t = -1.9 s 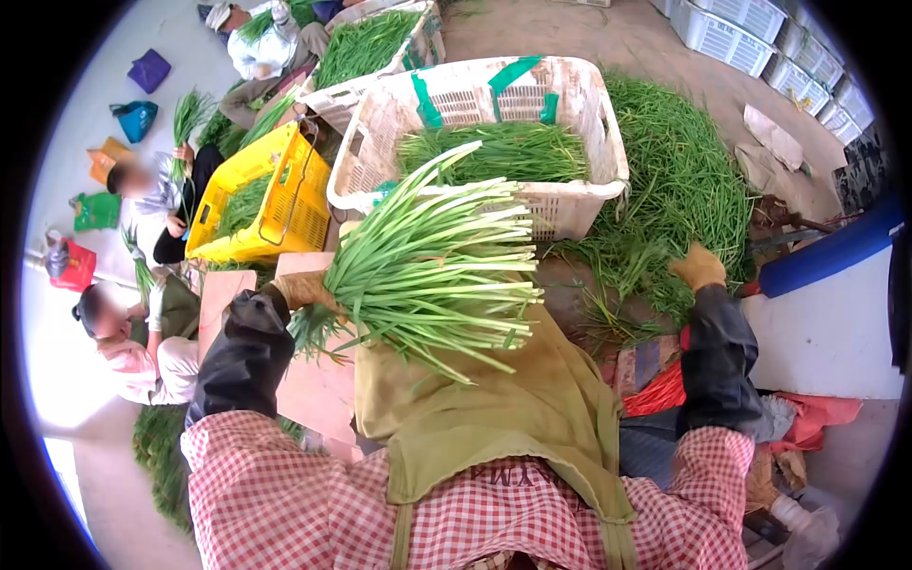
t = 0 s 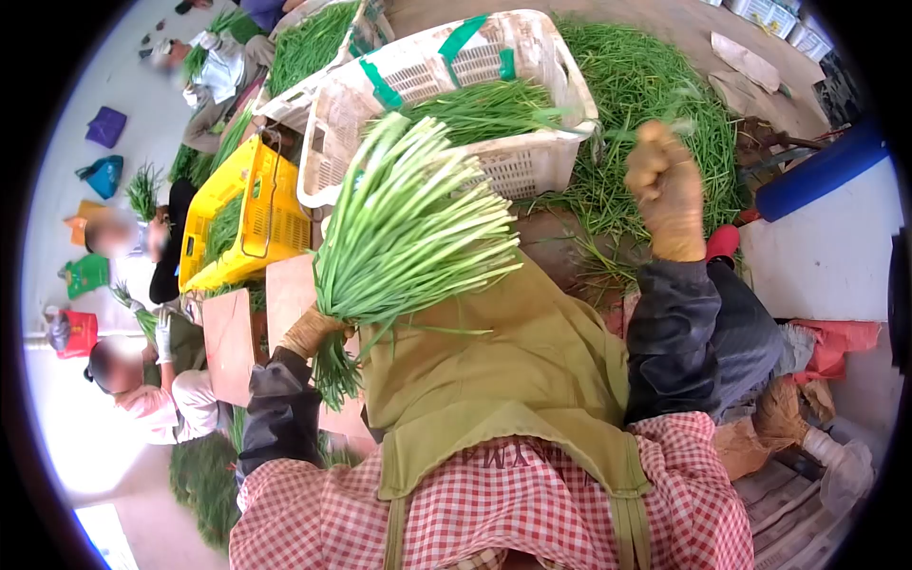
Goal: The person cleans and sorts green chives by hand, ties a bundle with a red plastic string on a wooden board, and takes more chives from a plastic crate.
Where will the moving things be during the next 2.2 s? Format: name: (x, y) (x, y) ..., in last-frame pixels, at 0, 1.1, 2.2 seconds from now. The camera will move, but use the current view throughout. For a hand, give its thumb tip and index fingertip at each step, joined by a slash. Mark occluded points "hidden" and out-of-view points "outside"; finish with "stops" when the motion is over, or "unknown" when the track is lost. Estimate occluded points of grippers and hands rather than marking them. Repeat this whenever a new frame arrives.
large bunch of green chives: (399, 239) (345, 214) (352, 248)
few loose chive stalks: (644, 133) (450, 242) hidden
left hand: (351, 318)/(352, 311) (342, 308)/(353, 320) (323, 300)/(325, 307)
right hand: (640, 134)/(622, 144) (488, 200)/(480, 225) (626, 231)/(630, 224)

